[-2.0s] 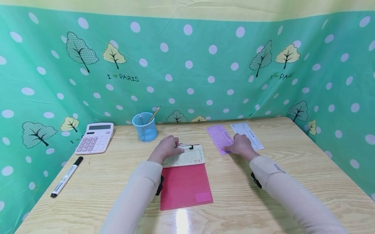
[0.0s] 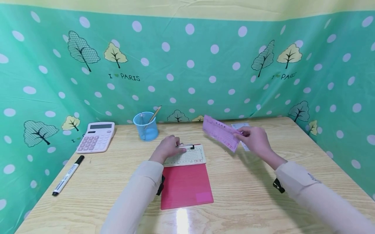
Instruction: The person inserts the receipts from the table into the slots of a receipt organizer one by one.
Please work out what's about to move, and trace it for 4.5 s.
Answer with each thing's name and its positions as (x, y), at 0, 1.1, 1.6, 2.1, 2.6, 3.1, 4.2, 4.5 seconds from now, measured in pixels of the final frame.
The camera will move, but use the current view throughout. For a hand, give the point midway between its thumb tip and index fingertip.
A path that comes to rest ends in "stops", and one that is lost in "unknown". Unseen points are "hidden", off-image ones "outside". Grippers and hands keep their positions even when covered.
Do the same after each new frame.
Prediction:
pink receipt: (221, 133) (203, 161) (188, 163) (186, 163) (186, 162) (185, 159) stops
right hand: (235, 135) (214, 152) (201, 156) (197, 156) (196, 157) (195, 155) stops

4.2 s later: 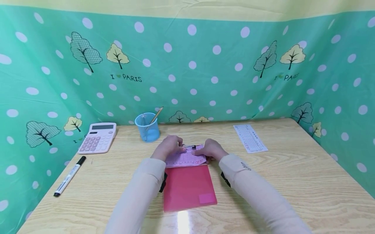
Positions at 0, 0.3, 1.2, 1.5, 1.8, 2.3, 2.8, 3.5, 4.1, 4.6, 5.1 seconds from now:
right hand: (196, 155) (196, 156) (213, 146) (227, 140) (242, 135) (258, 142) (258, 143) (256, 146) (258, 144) (260, 142) (257, 136)

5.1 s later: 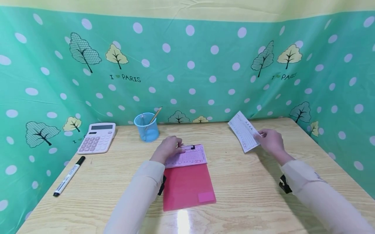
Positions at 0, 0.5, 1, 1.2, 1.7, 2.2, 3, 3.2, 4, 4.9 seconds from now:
white receipt: (244, 132) (231, 129) (215, 145) (212, 153) (199, 161) (187, 161) (185, 160) (184, 159) stops
right hand: (256, 135) (243, 131) (226, 139) (219, 145) (206, 153) (196, 155) (193, 155) (192, 155) (192, 153) (195, 152)

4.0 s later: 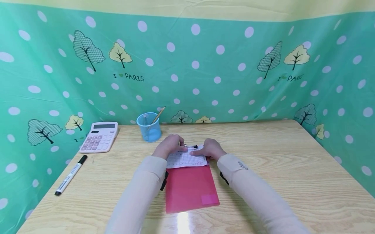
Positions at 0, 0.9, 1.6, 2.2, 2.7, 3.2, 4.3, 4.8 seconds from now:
left hand: (181, 151) (182, 152) (183, 152) (183, 152) (183, 152) (184, 151) (171, 161) (175, 158)
right hand: (195, 154) (198, 153) (204, 160) (203, 159) (203, 159) (204, 159) (203, 157) (203, 168)

